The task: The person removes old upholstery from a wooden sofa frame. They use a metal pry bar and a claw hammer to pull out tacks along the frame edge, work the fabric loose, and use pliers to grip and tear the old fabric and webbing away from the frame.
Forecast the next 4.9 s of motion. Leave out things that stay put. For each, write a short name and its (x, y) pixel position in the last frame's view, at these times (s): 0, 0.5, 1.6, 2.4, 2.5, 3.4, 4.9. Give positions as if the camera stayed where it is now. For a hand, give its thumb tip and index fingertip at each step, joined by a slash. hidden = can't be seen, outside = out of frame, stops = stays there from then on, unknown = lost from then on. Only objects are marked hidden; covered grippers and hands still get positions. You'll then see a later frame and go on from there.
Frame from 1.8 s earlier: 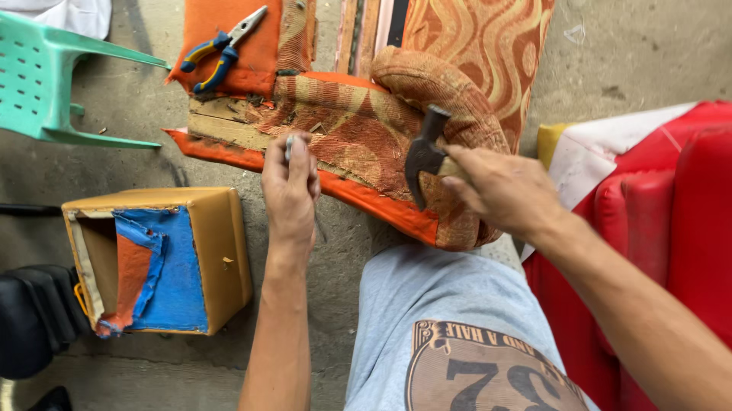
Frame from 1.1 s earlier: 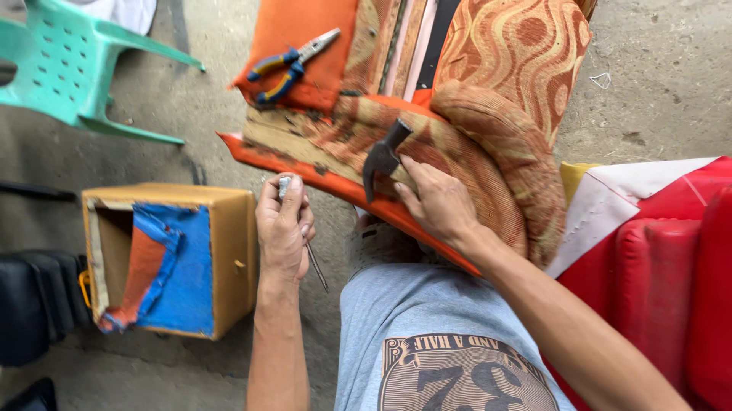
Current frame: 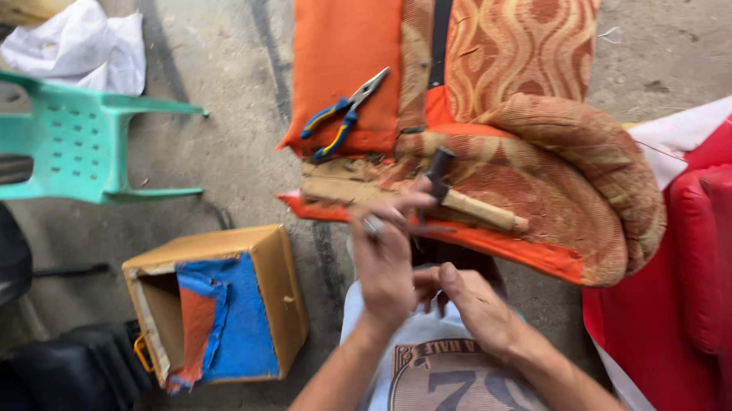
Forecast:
flat screwdriver with pale handle: (395, 227) (574, 284) (546, 282) (551, 287) (551, 285) (524, 278) (526, 273)
left hand: (391, 232)/(398, 221) (493, 238)/(507, 208) (524, 231)/(571, 198) (526, 227)/(572, 187) (527, 228)/(575, 189) (527, 227)/(577, 188) (534, 231)/(582, 194)
right hand: (446, 262)/(410, 273) (562, 287)/(564, 271) (516, 310)/(544, 289) (531, 310)/(554, 289) (528, 310)/(555, 290) (529, 281)/(511, 285) (500, 292)/(526, 280)

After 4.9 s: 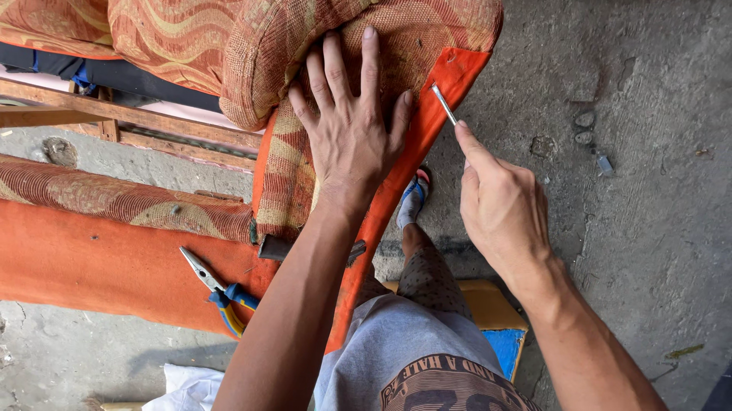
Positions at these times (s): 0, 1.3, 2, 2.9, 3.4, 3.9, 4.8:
flat screwdriver with pale handle: (456, 124) (456, 122) (453, 118) (469, 145) (441, 147) stops
left hand: (407, 95)/(364, 32) (391, 93)/(361, 31) (381, 89)/(362, 35) (386, 87)/(363, 33) (407, 99)/(362, 32) (392, 91)/(361, 33) (396, 94)/(366, 36)
right hand: (471, 165)/(465, 124) (463, 155)/(458, 118) (461, 142)/(456, 112) (475, 163)/(471, 126) (461, 187)/(449, 147) (450, 195)/(446, 153) (449, 189)/(444, 148)

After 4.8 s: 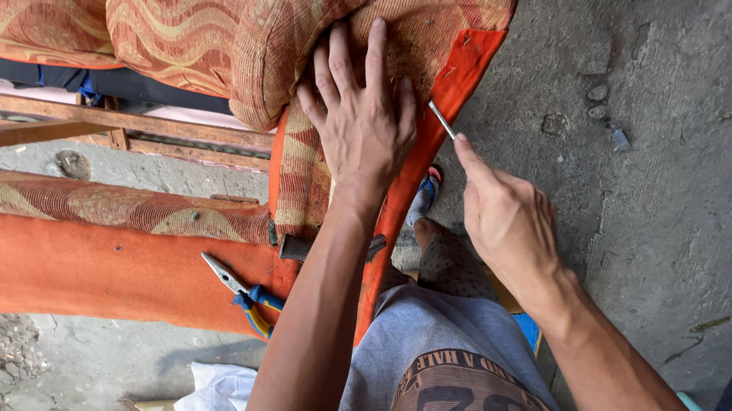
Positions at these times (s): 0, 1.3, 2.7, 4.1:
flat screwdriver with pale handle: (455, 138) (456, 134) (454, 141) (447, 165)
left hand: (408, 83)/(374, 24) (390, 80)/(362, 28) (388, 71)/(358, 24) (386, 80)/(358, 36)
right hand: (470, 177)/(462, 135) (480, 173)/(464, 130) (447, 139)/(444, 148) (466, 204)/(452, 164)

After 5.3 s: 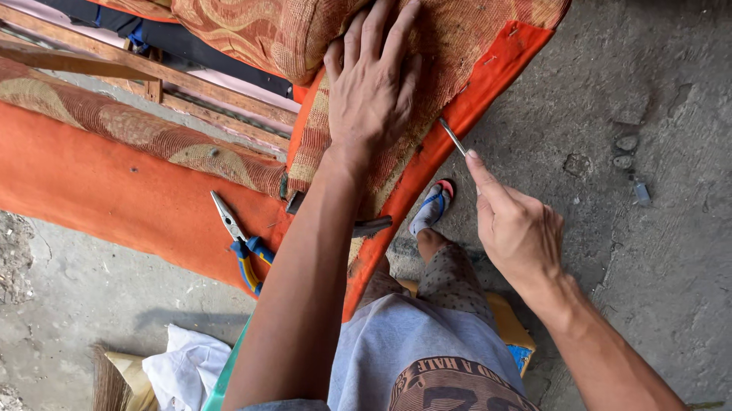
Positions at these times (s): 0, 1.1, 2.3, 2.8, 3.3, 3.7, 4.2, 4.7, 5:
claw hammer with wooden handle: (364, 226) (364, 226) (364, 226) (364, 226) (364, 226) (372, 234) (586, 255) (608, 222) (605, 226)
flat screwdriver with pale handle: (467, 154) (478, 152) (453, 140) (491, 216) (377, 333) (353, 334) (487, 176) (496, 161) (488, 168)
left hand: (414, 62)/outside (416, 45)/outside (421, 67)/(407, 12) (447, 183)/(489, 145) (401, 349)/(377, 325) (387, 345)/(374, 322) (543, 231)/(528, 206) (553, 216)/(562, 182) (551, 224)/(547, 200)
right hand: (483, 194)/(476, 155) (484, 170)/(479, 135) (472, 172)/(457, 133) (496, 225)/(496, 208) (383, 207)/(342, 192) (389, 233)/(392, 201) (598, 253)/(581, 219) (611, 230)/(595, 190) (605, 239)/(585, 208)

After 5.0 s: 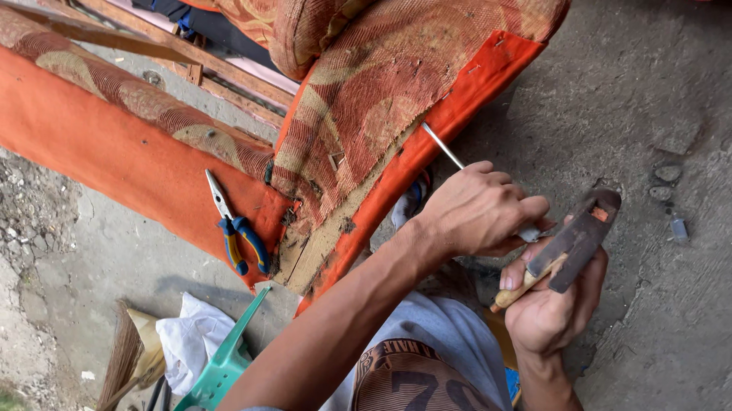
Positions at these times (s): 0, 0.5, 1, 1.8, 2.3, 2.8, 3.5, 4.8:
claw hammer with wooden handle: (566, 249) (568, 257) (562, 255) (632, 318) (558, 270) (533, 255) (570, 282) (603, 300)
left hand: (531, 242)/(530, 217) (539, 225)/(544, 204) (562, 225)/(544, 211) (558, 215)/(536, 203) (532, 226)/(523, 210) (520, 222)/(515, 211) (537, 220)/(530, 209) (537, 219)/(524, 210)
right hand: (575, 264)/(564, 230) (573, 269)/(565, 236) (548, 257)/(565, 229) (603, 285)/(592, 258) (547, 268)/(564, 240) (523, 258)/(527, 240) (565, 283)/(567, 251) (578, 287)/(542, 272)

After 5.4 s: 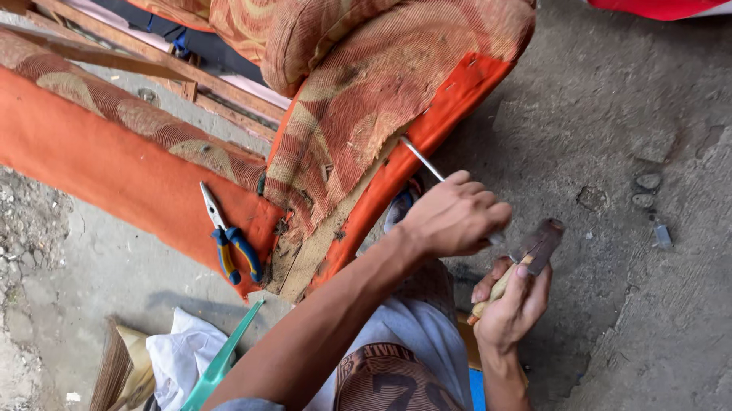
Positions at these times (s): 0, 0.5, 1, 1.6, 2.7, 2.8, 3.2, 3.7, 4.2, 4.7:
claw hammer with wooden handle: (526, 260) (543, 273) (591, 306) (580, 291) (531, 264) (532, 263) (530, 240) (474, 85) (392, 49) (331, 22)
flat screwdriver with pale handle: (451, 186) (465, 174) (464, 172) (462, 175) (484, 166) (483, 145) (363, 78) (350, 75) (351, 74) (360, 79)
left hand: (492, 237)/(488, 220) (540, 208)/(520, 202) (532, 215)/(521, 200) (517, 221)/(507, 206) (555, 206)/(541, 185) (560, 175)/(555, 143) outside/(351, 16) (316, 17)/(332, 27) (326, 26)/(353, 24) (334, 22)/(367, 39)
right hand: (521, 263)/(518, 250) (537, 280)/(533, 267) (589, 295)/(581, 258) (564, 282)/(541, 260) (535, 271)/(526, 248) (535, 270)/(524, 253) (535, 248)/(520, 244) (466, 111)/(476, 55) (326, 28)/(351, 9) (323, 17)/outside

